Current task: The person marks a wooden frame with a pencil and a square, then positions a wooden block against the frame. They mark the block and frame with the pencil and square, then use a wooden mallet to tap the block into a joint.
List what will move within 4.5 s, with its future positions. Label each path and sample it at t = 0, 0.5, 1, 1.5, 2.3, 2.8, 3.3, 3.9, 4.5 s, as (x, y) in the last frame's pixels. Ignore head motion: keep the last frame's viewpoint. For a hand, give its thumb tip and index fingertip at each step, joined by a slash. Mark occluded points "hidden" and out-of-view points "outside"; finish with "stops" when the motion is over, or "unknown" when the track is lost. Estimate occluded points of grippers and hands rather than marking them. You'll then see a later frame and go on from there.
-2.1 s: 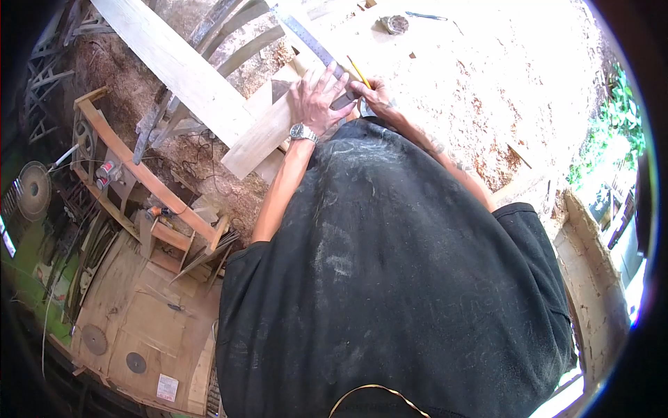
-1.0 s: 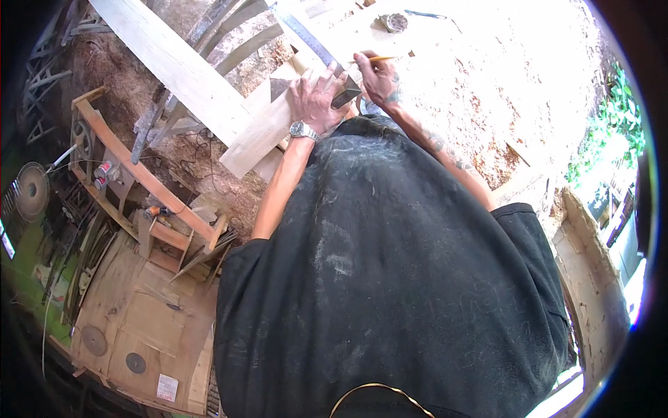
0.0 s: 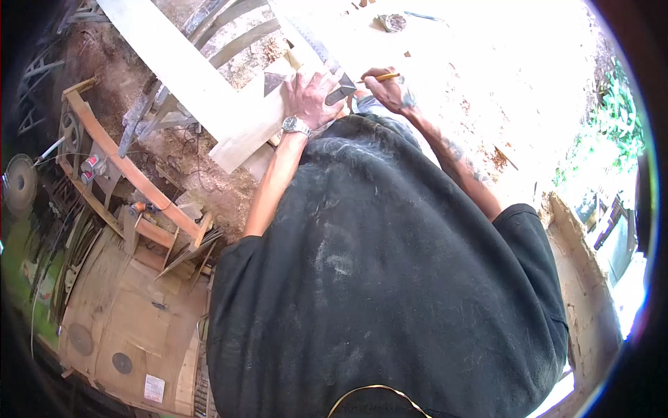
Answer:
metal try square: (317, 48) (319, 48) (318, 50) (316, 52) (317, 55) (313, 45) (333, 38) (405, 41) (382, 30)
yellow pencil: (380, 78) (382, 82) (383, 81) (381, 81) (389, 80) (358, 75) (377, 71) (430, 83) (422, 80)
short pale wooden plank: (265, 125) (266, 124) (266, 125) (264, 125) (262, 123) (265, 120) (272, 112) (290, 112) (288, 107)
left hand: (345, 101)/(339, 75) (343, 102)/(338, 74) (341, 101)/(338, 75) (345, 100)/(338, 74) (340, 103)/(339, 74) (339, 102)/(338, 75) (308, 107)/(280, 77) (297, 120)/(279, 109) (301, 116)/(280, 96)
right hand: (363, 77)/(359, 77) (365, 79)/(358, 76) (365, 77)/(358, 76) (362, 77)/(359, 76) (376, 78)/(374, 80) (343, 80)/(351, 93) (364, 78)/(362, 86) (418, 89)/(410, 90) (407, 84)/(399, 86)

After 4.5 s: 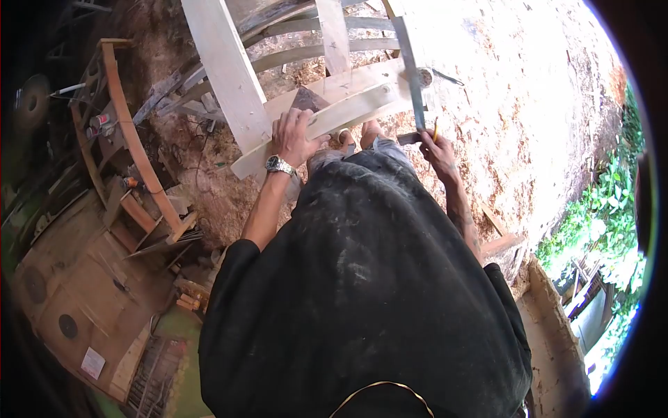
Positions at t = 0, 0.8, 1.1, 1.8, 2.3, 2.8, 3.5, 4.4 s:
metal try square: (413, 82) (364, 75) (376, 82) (358, 77) (360, 81) (364, 83) (361, 80) (359, 78)
yellow pencil: (435, 133) (391, 113) (393, 118) (380, 105) (423, 132) (414, 134) (404, 134) (394, 113)
short pale wooden plank: (316, 125) (321, 129) (331, 133) (326, 138) (320, 134) (321, 137) (319, 136) (315, 135)
left hand: (325, 137)/(312, 114) (363, 107)/(360, 82) (356, 100)/(356, 92) (371, 128)/(378, 110) stops
right hand: (422, 133)/(414, 133) (381, 113)/(372, 117) (384, 118)/(374, 122) (371, 107)/(364, 106) (422, 122)/(406, 124) (409, 126)/(401, 118) (396, 127)/(391, 120) (383, 106)/(377, 100)

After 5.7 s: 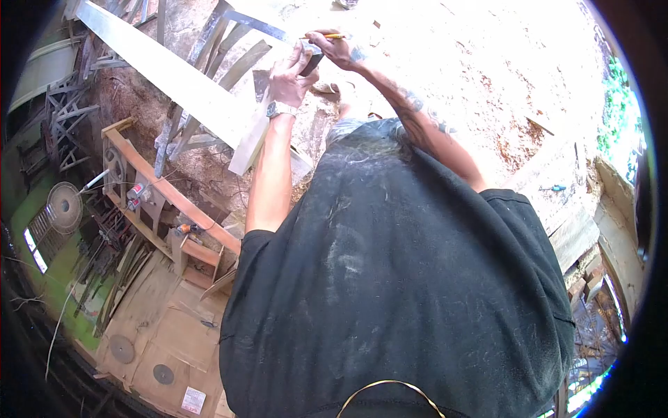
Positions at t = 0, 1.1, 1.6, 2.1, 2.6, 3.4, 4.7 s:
metal try square: (271, 30) (273, 32) (312, 30) (423, 57) (437, 61) (420, 80) (328, 66)
yellow pencil: (328, 37) (348, 32) (356, 51) (444, 72) (453, 80) (437, 80) (388, 66)
short pale wooden plank: (269, 104) (270, 104) (280, 98) (282, 112) (283, 99) stops
left hand: (317, 71)/(312, 52) (316, 74)/(311, 53) (294, 92)/(275, 68) (305, 115)/(286, 77) (299, 108)/(286, 75) (416, 89)/(419, 79) (291, 50)/(281, 45)
right hand: (310, 36)/(306, 40) (327, 44)/(328, 44) (340, 50)/(338, 55) (431, 62)/(425, 67) (445, 65)/(438, 70) (429, 77)/(424, 88) (381, 64)/(385, 70)

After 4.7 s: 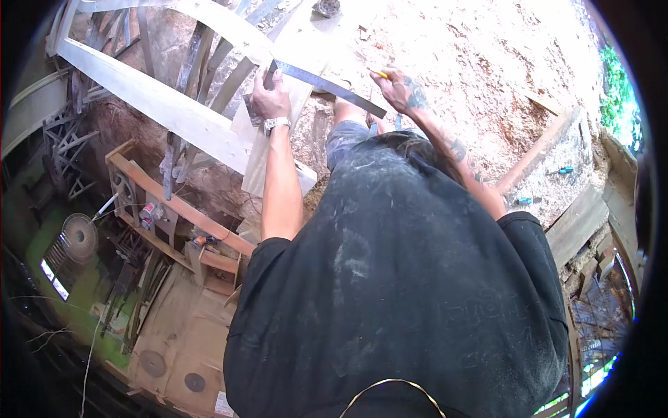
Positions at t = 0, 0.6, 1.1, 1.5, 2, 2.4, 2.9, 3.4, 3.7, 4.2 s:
yellow pencil: (381, 74) (352, 65) (350, 71) (352, 73) (354, 75) (344, 71) stops
right hand: (373, 75)/(378, 78) (339, 62)/(333, 62) (335, 70)/(337, 68) (335, 71)/(330, 66) (335, 77)/(331, 70) (332, 74)/(326, 68) (331, 67)/(328, 65) (328, 70)/(321, 67) stops

